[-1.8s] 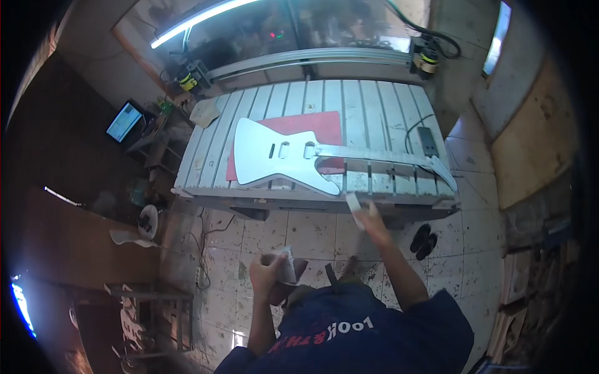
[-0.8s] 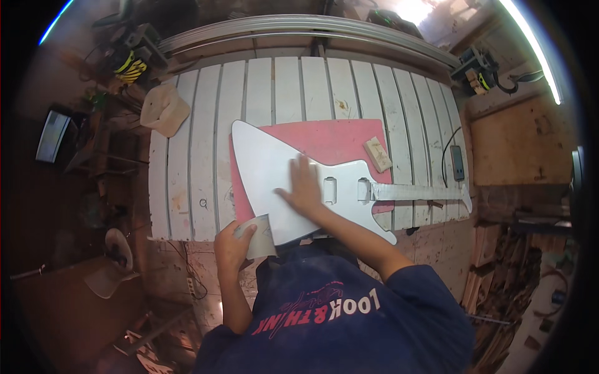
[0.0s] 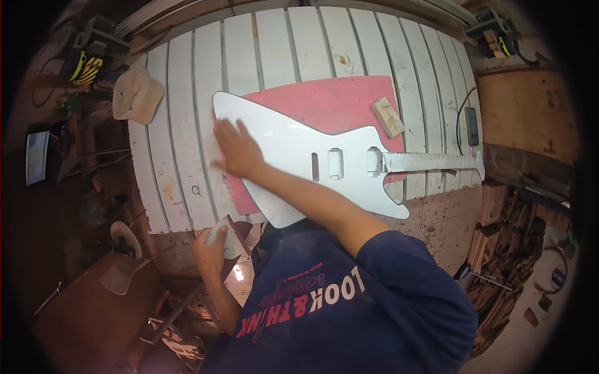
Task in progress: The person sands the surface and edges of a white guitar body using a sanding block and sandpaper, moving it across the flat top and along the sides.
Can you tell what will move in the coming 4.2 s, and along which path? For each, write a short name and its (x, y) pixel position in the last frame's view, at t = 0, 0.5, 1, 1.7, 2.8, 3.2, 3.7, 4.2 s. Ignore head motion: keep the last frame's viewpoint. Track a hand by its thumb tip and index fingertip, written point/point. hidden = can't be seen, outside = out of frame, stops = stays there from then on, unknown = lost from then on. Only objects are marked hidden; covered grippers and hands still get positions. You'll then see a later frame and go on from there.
wooden sanding block: (387, 117) (387, 117) (387, 117) (387, 117) (387, 117) (384, 107) (334, 168) (332, 165)
beige-backed sandpaper piece: (229, 239) (275, 194) (305, 202) (300, 200) (310, 161) (292, 159) (323, 160) (324, 166)
curled maroon sandpaper sheet: (240, 239) hidden hidden hidden (162, 118) stops
left hand: (225, 228)/(218, 231) (266, 177)/(259, 173) (303, 182)/(298, 176) (295, 180)/(294, 179) (300, 165)/(297, 161) (286, 165)/(282, 158) (306, 158)/(311, 152) (309, 164)/(316, 159)
right hand: (214, 164)/(218, 128) (320, 143)/(331, 126) (312, 181)/(312, 176) (301, 171)/(301, 174) (332, 131)/(331, 129) (376, 115)/(390, 101) (320, 182)/(336, 156) (323, 178)/(339, 151)

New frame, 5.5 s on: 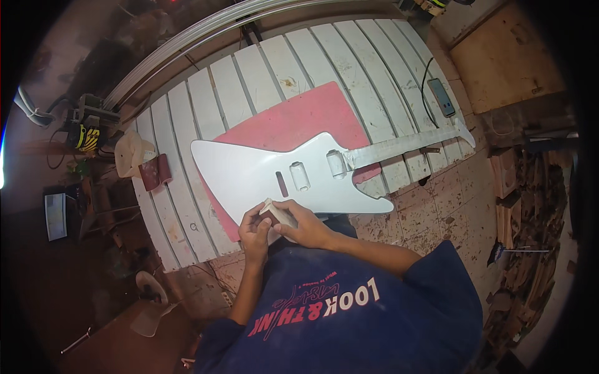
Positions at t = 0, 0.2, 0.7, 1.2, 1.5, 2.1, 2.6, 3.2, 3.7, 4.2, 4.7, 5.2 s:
wooden sanding block: (278, 215) (292, 212) (309, 226) (334, 191) (320, 162) (311, 154) (314, 146) (298, 157) (321, 143) (316, 158) (317, 148) (319, 161)
beige-backed sandpaper piece: (278, 217) (290, 214) (308, 229) (334, 190) (322, 161) (312, 155) (315, 147) (299, 158) (322, 144) (317, 158) (318, 148) (320, 162)
left hand: (270, 220)/(261, 204) (285, 218)/(274, 204) (302, 235)/(289, 224) (279, 199)/(256, 182) (236, 157)/(209, 147) unknown
right hand: (275, 230)/(274, 205) (290, 216)/(282, 204) (311, 241)/(301, 218) (330, 204)/(329, 182) (320, 172)/(322, 150) (308, 167)/(312, 149) (311, 158)/(312, 140) (296, 172)/(298, 151) (318, 155)/(324, 136) (310, 171)/(314, 152) (314, 165)/(318, 146) (312, 174)/(319, 155)

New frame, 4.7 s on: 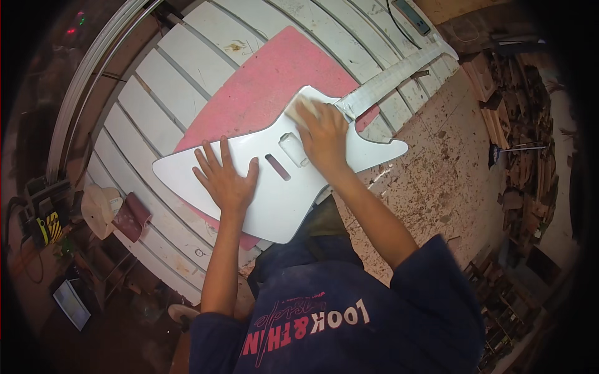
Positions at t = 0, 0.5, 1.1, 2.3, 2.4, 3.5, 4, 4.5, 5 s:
wooden sanding block: (301, 109) (310, 125) (314, 123) (292, 116) (277, 132) (293, 108) (295, 108) (236, 171) (280, 119)
beige-backed sandpaper piece: (301, 109) (310, 125) (314, 123) (292, 116) (277, 132) (293, 108) (295, 108) (236, 171) (280, 119)
left hand: (253, 161)/(222, 138) (250, 153)/(223, 136) (250, 153)/(222, 136) (250, 150)/(224, 136) (249, 150)/(223, 136) (233, 150)/(221, 135) (210, 156)/(195, 141) (209, 157)/(195, 141) (204, 159)/(198, 140)
right hand: (303, 131)/(301, 107) (305, 141)/(306, 117) (302, 126)/(312, 104) (288, 129)/(289, 105) (280, 141)/(278, 120) (286, 129)/(284, 108) (284, 129)/(280, 110) (244, 178)/(234, 160) (264, 149)/(261, 126)

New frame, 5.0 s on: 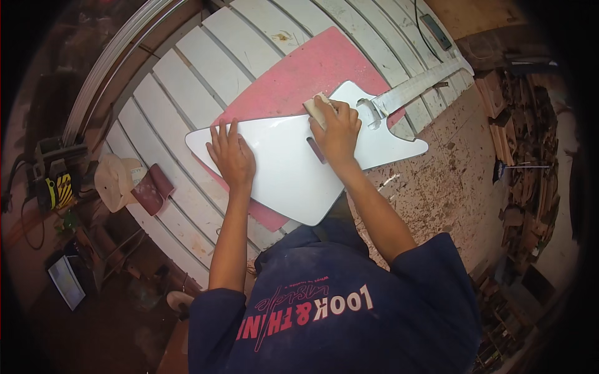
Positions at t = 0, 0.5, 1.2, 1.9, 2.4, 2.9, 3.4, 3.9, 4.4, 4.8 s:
wooden sanding block: (318, 108) (274, 154) (277, 164) (290, 154) (277, 116) (280, 138) (272, 154) (335, 93) (332, 101) (299, 114)
beige-backed sandpaper piece: (318, 108) (274, 154) (277, 164) (290, 154) (277, 116) (280, 138) (272, 154) (335, 93) (332, 101) (299, 114)
left hand: (238, 138)/(234, 120) (238, 137)/(235, 120) (239, 136)/(236, 121) (238, 135)/(235, 120) (239, 134)/(235, 120) (238, 135)/(235, 120) (236, 135)/(234, 120) (234, 137)/(231, 123) (236, 135)/(234, 120) (208, 144)/(197, 132)
right hand: (300, 134)/(300, 112) (279, 162)/(272, 140) (279, 168)/(271, 148) (288, 164)/(280, 143) (281, 142)/(276, 120) (283, 155)/(276, 136) (282, 162)/(274, 145) (323, 112)/(325, 95) (320, 119)/(323, 103) (294, 140)/(290, 117)

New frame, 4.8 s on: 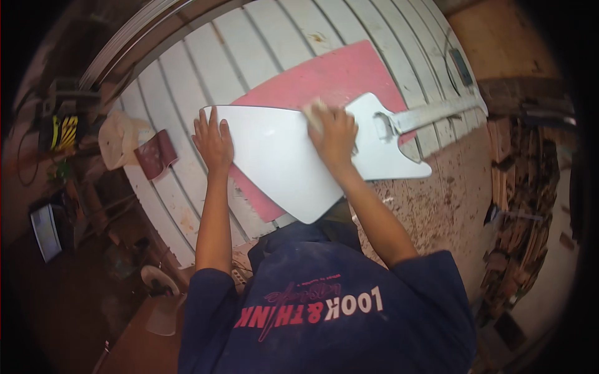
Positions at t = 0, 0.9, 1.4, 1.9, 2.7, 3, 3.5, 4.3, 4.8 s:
wooden sanding block: (315, 113) (262, 161) (265, 175) (243, 154) (239, 145) (263, 162) (244, 152) (288, 139) (315, 134)
beige-backed sandpaper piece: (315, 113) (262, 161) (265, 175) (243, 154) (239, 145) (263, 162) (244, 152) (288, 139) (315, 134)
left hand: (219, 123)/(211, 109) (212, 116)/(202, 111) (210, 112)/(207, 109) (211, 112)/(209, 105) (208, 111)/(212, 104) (207, 115)/(212, 107) (208, 117)/(213, 106) (217, 114)/(212, 109) (213, 112)/(209, 109)
right hand: (305, 137)/(306, 115) (276, 169)/(259, 163) (271, 177)/(255, 172) (253, 162)/(236, 156) (250, 152)/(232, 144) (270, 165)/(252, 159) (254, 157)/(235, 150) (295, 151)/(281, 137) (311, 145)/(298, 129)

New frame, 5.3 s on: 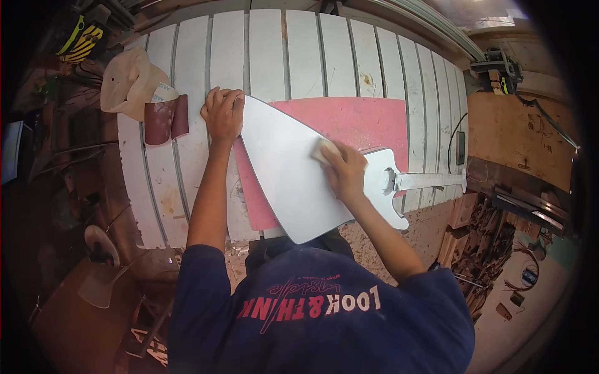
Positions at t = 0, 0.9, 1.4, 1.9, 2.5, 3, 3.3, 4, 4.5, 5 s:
wooden sanding block: (326, 151) (290, 115) (291, 134) (290, 172) (247, 105) (250, 119) (258, 139) (289, 191) (302, 211) (309, 216)
beige-backed sandpaper piece: (326, 151) (290, 115) (291, 134) (290, 172) (247, 105) (250, 119) (258, 139) (289, 191) (302, 211) (309, 216)
left hand: (240, 98)/(239, 93) (241, 98)/(241, 94) (239, 98)/(240, 93) (240, 98)/(242, 94) (231, 92)/(242, 92) (229, 88)/(242, 93) (236, 90)/(244, 90) (252, 99)/(246, 91) (246, 97)/(240, 89) (244, 96)/(237, 88)
right hand: (321, 161)/(319, 142) (297, 139)/(292, 122) (296, 153)/(290, 135) (292, 178)/(281, 163) (257, 130)/(245, 113) (260, 146)/(250, 130) (263, 153)/(254, 139) (289, 201)/(283, 187) (301, 211)/(298, 198) (306, 220)/(304, 208)

